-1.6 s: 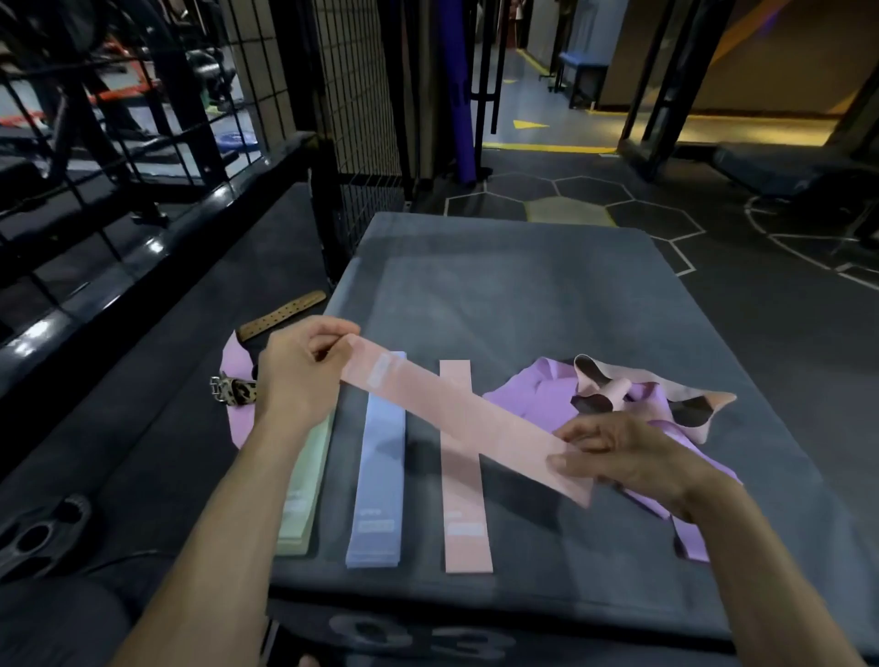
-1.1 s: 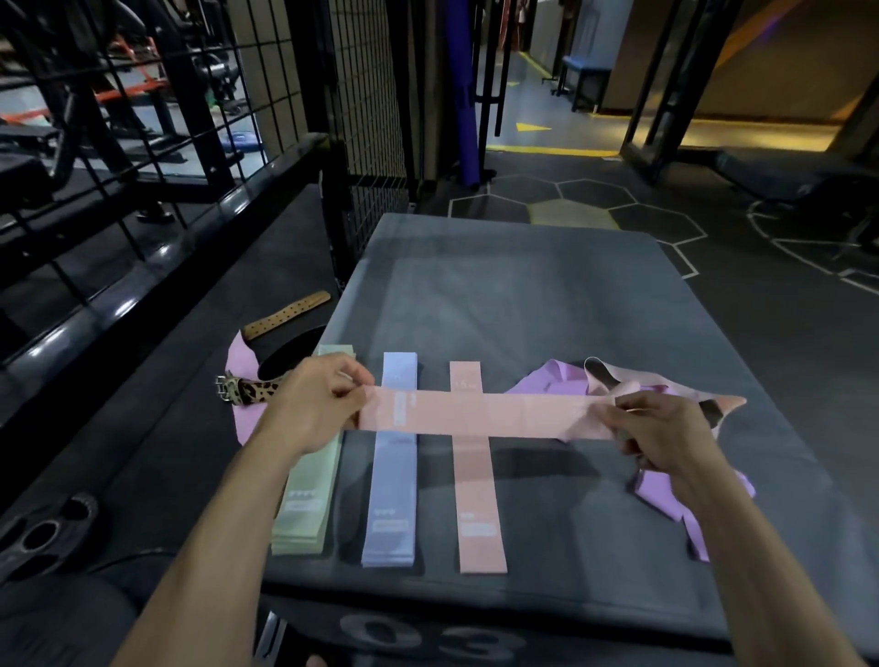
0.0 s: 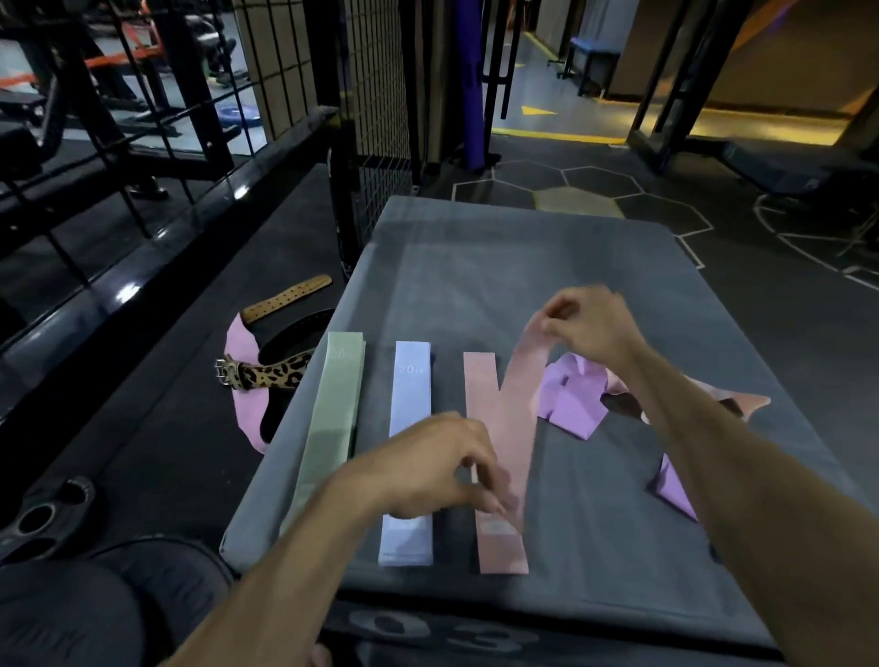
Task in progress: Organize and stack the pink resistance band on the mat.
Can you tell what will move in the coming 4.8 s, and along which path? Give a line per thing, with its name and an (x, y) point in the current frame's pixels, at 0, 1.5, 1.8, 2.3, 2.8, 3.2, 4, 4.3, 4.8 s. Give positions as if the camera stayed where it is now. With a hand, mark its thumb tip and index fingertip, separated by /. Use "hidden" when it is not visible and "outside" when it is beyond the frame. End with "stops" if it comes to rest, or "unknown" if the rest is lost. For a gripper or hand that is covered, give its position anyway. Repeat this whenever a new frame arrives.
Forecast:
pink resistance band: (518, 419) (490, 443) (490, 446) (492, 438) (502, 468) (535, 501) stops
pink resistance band: (714, 399) (714, 399) (714, 399) (714, 399) (714, 399) (674, 388) (738, 355) (637, 414) (651, 387)
left hand: (500, 508)/(504, 499) (500, 543)/(505, 530) (497, 549)/(502, 536) (487, 493)/(497, 492) (488, 505)/(493, 502) (507, 481)/(512, 483) (544, 431)/(550, 430) (597, 408)/(588, 367) (600, 488)/(599, 487)
right hand: (546, 326)/(541, 322) (483, 348)/(476, 345) (485, 346)/(480, 340) (507, 351)/(504, 345) (506, 504)/(527, 525) (653, 400)/(661, 386) (763, 281)/(750, 283) (727, 303)/(718, 300) (716, 308)/(721, 255)

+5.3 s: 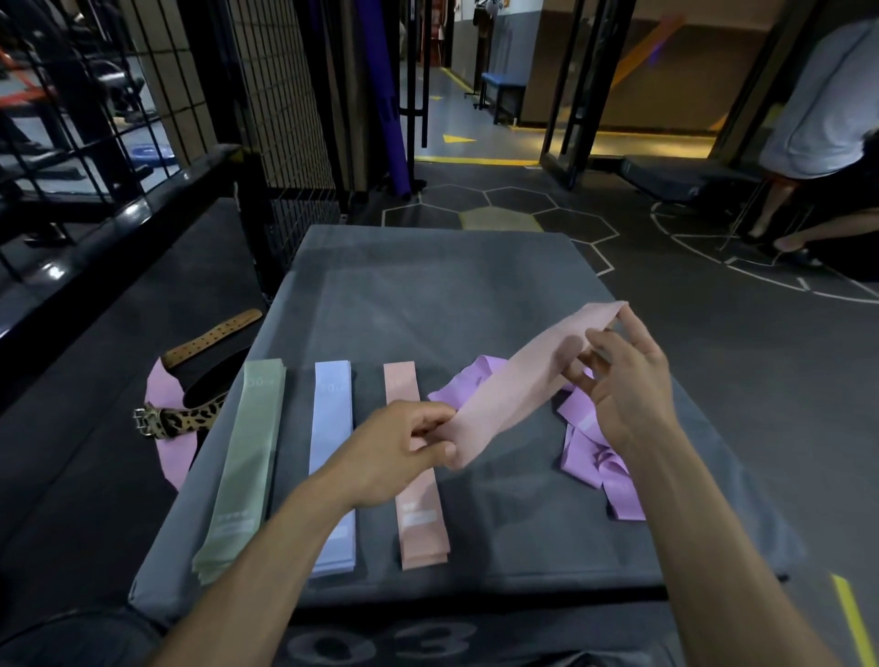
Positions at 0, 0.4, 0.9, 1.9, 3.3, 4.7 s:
pink resistance band: (525, 381) (527, 423) (522, 448) (469, 417) (444, 417) (411, 435)
left hand: (449, 450)/(455, 448) (484, 444)/(499, 417) (515, 402)/(521, 397) (350, 322)/(371, 339) (317, 394)/(331, 386) (408, 516)/(424, 507)
right hand: (585, 337)/(601, 296) (587, 383)/(580, 383) (567, 395)/(557, 403) (516, 451)/(521, 450) (547, 410)/(547, 411) (402, 351)/(398, 350)

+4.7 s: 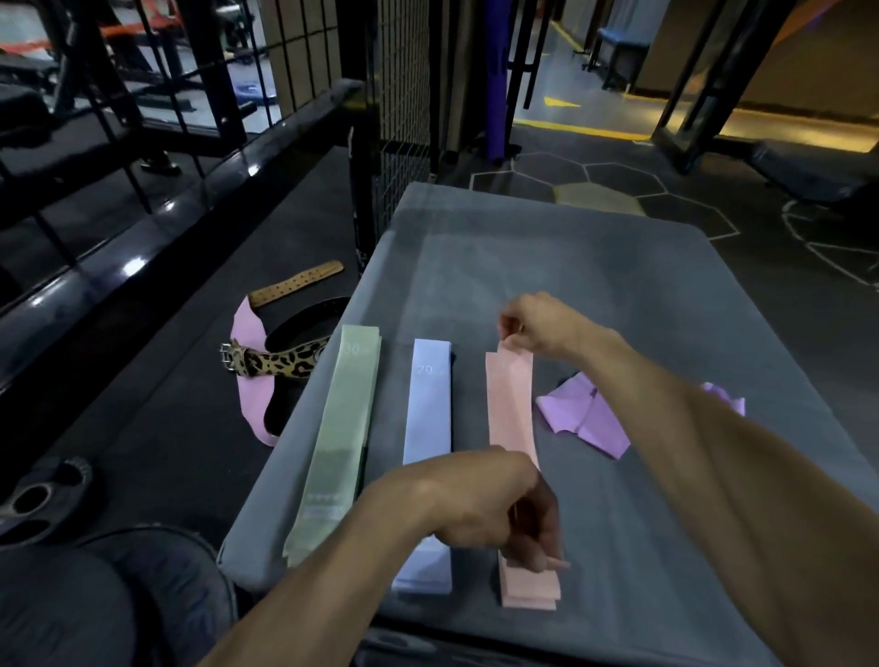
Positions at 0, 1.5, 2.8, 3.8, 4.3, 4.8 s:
pink resistance band: (515, 443) (549, 522) (559, 536) (514, 478) stops
left hand: (525, 555)/(545, 549) (536, 628)/(533, 573) (550, 562)/(525, 553) (509, 597)/(518, 586) (519, 586)/(520, 578) (529, 595)/(528, 585)
right hand: (514, 342)/(509, 340) (575, 600)/(578, 580) (569, 603)/(560, 606) (508, 362)/(499, 357) (508, 351)/(516, 349) (509, 359)/(504, 355)

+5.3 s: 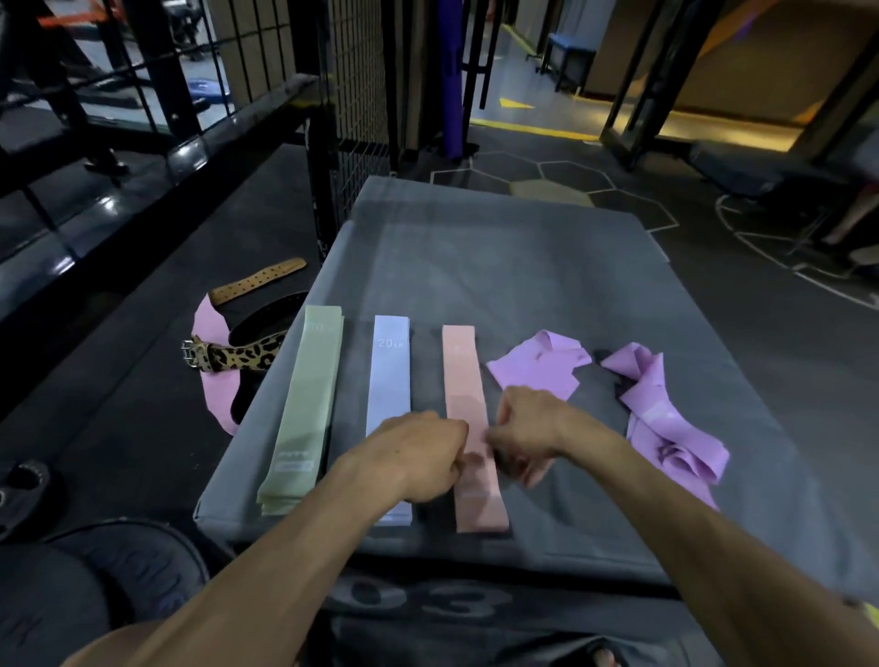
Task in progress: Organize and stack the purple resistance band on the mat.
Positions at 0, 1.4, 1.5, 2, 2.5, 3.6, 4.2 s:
pink resistance band: (468, 422) (485, 436) stops
purple resistance band: (541, 364) (647, 370) (660, 399) (668, 391) (656, 418) (697, 423) (649, 443)
left hand: (458, 457)/(451, 453) (609, 413)/(587, 330) (645, 422)/(621, 342) (656, 403)/(651, 400) (629, 417)/(631, 413) (580, 419)/(582, 423) (619, 360)/(629, 361)
right hand: (496, 437)/(507, 459) (738, 297)/(743, 320) (740, 297)/(752, 321) (739, 302)/(746, 327) (760, 315)/(754, 336) (773, 324)/(752, 346) (652, 346)/(636, 395)

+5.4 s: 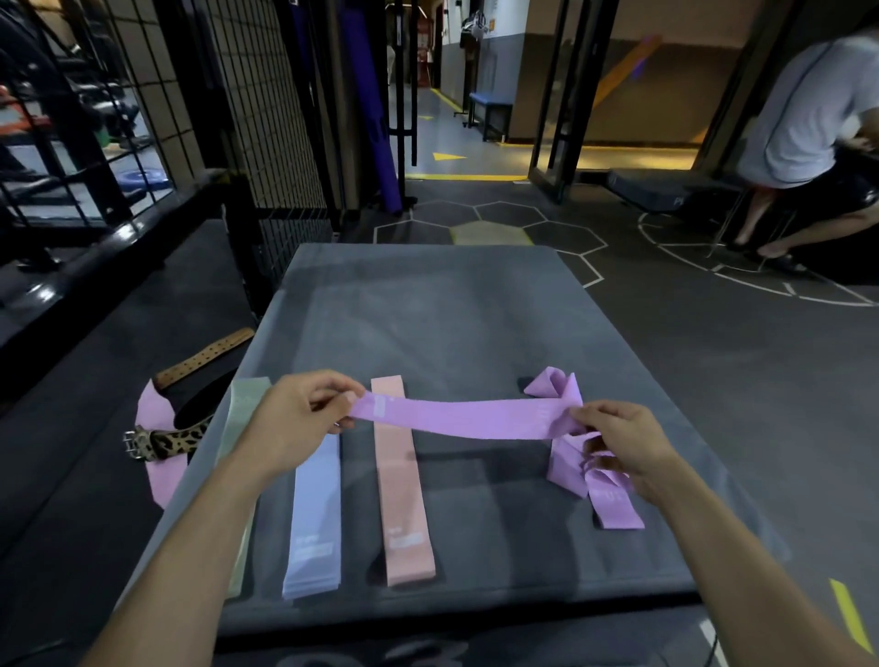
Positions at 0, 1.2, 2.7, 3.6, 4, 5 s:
purple resistance band: (464, 418) (430, 421) (449, 464) stops
purple resistance band: (604, 481) hidden (596, 440) (566, 405) (531, 434) (464, 435)
left hand: (341, 400)/(361, 395) (489, 542)/(504, 540) (489, 495)/(493, 498) (500, 413)/(487, 380) (473, 382)/(490, 398) (362, 370)/(371, 372)
right hand: (576, 415)/(572, 426) (434, 377)/(441, 372) (604, 401)/(605, 403) (557, 364)/(553, 372) (510, 390)/(506, 402) (563, 466)/(557, 457)

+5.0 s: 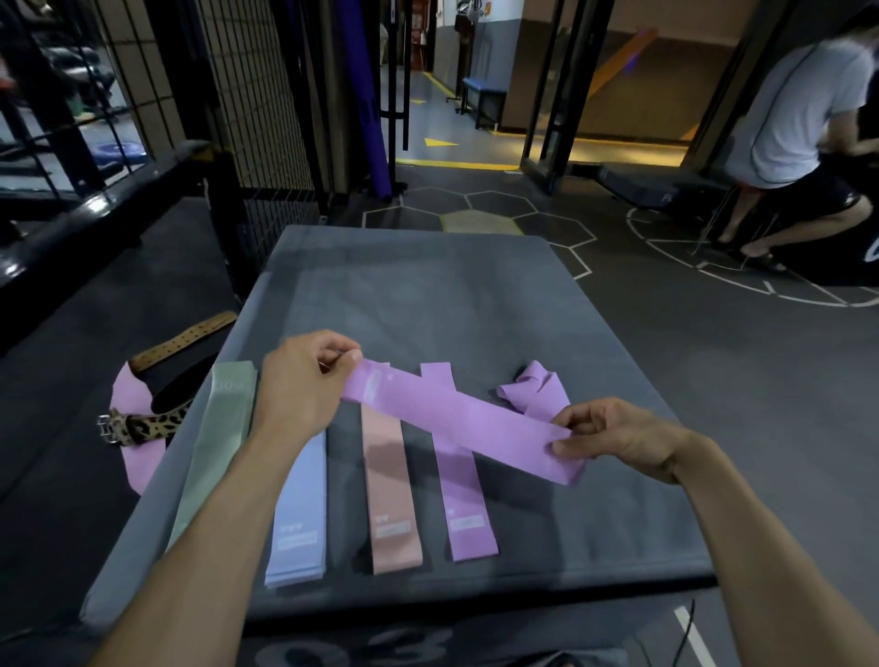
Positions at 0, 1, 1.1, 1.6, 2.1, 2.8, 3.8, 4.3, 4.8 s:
purple resistance band: (464, 421) (451, 419) (449, 419) (496, 450) (492, 451) (500, 432) (449, 444) stops
left hand: (351, 354)/(360, 357) (342, 384)/(346, 383) (342, 386)/(349, 386) (371, 438)/(381, 430) (414, 494)/(432, 490) (439, 469)/(447, 475) (471, 521)/(478, 525) (474, 529)/(478, 524) (441, 486)/(449, 481)
right hand: (554, 455)/(547, 446) (568, 413)/(558, 425) (571, 420)/(555, 423) (575, 407)/(570, 410) (552, 403)/(547, 406) (558, 376)/(551, 373) (424, 359)/(427, 353) (448, 364)/(449, 354) (477, 456)/(479, 468)

